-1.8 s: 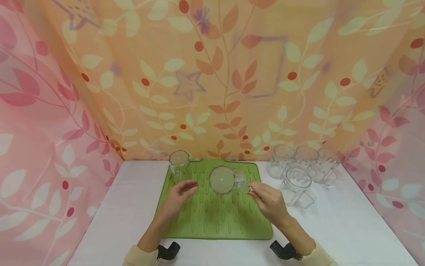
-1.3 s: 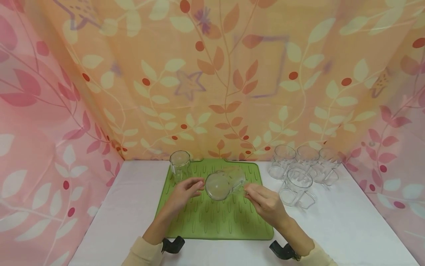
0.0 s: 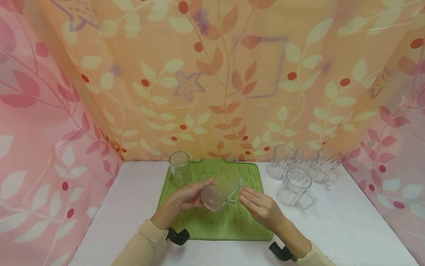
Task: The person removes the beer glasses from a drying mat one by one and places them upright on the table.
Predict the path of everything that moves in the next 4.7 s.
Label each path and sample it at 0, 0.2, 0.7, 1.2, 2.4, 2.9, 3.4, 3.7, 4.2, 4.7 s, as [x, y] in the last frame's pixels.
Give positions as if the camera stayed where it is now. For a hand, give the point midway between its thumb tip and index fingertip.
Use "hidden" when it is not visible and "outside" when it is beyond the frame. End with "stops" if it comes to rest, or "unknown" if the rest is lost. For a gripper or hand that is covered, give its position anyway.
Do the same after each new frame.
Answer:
left hand: [214, 184] [215, 186] [214, 186] [213, 186] [213, 193] [214, 197] [214, 197] stops
right hand: [239, 200] [239, 201] [237, 200] [235, 199] [247, 184] [246, 185] [242, 188] [242, 188] [241, 191] [242, 192]

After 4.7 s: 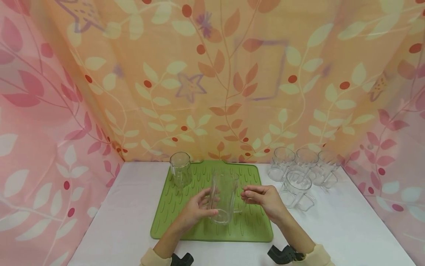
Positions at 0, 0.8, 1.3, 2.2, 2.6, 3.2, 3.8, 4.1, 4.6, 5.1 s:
clear glass beer mug: [224, 197] [233, 190] [247, 179] [287, 163] [301, 162] [323, 162] [336, 171] [335, 178] [328, 187] [322, 189]
left hand: [216, 200] [212, 199] [196, 199] [165, 204] [162, 213] [161, 218] [160, 223] stops
right hand: [242, 193] [253, 187] [269, 179] [312, 171] [328, 172] [351, 175] [363, 184] [361, 191] [349, 199] [344, 202]

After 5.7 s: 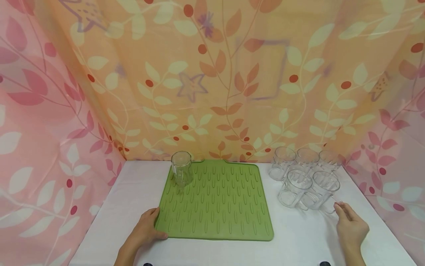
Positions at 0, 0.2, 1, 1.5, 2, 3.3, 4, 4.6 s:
right hand: [341, 204] [340, 204] [342, 193] [294, 184] [248, 176] [183, 181] [174, 183] [180, 181]

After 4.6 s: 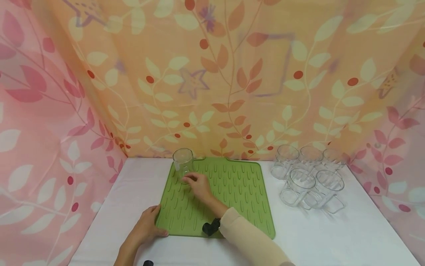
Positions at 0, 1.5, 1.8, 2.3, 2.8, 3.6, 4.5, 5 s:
clear glass beer mug: [185, 164] [192, 165] [195, 166] [205, 168] [221, 172] [238, 180] [236, 184] [237, 184]
right hand: [181, 179] [202, 168] [207, 167] [218, 169] [235, 173] [255, 183] [254, 187] [255, 187]

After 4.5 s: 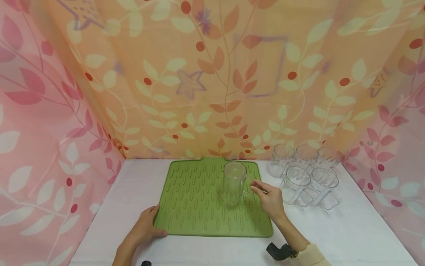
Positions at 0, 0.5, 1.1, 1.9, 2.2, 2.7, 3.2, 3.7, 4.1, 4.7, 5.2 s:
clear glass beer mug: [234, 183] [235, 183] [235, 179] [230, 178] [230, 182] [228, 185] [224, 189] [220, 191] [219, 193] [218, 193] [218, 190]
left hand: [161, 221] [161, 222] [160, 222] [159, 222] [159, 222] [170, 198] [193, 181] [210, 185] [215, 185] [214, 185] [214, 189]
right hand: [251, 185] [252, 186] [254, 184] [250, 185] [249, 189] [246, 193] [241, 199] [238, 201] [237, 202] [233, 204] [238, 194]

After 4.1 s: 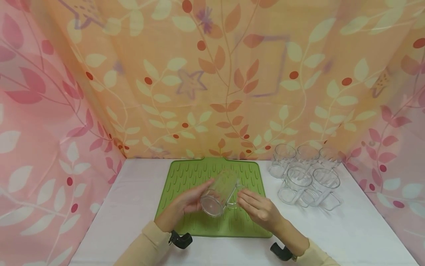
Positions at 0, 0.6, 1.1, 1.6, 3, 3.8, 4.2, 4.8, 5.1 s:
clear glass beer mug: [220, 194] [219, 193] [218, 190] [217, 194] [221, 195] [229, 192] [245, 182] [275, 164] [291, 158]
left hand: [215, 185] [215, 185] [215, 189] [212, 191] [215, 196] [219, 195] [210, 195] [181, 197] [170, 202]
right hand: [238, 203] [234, 205] [239, 194] [243, 187] [240, 192] [251, 187] [268, 180] [299, 168] [316, 164]

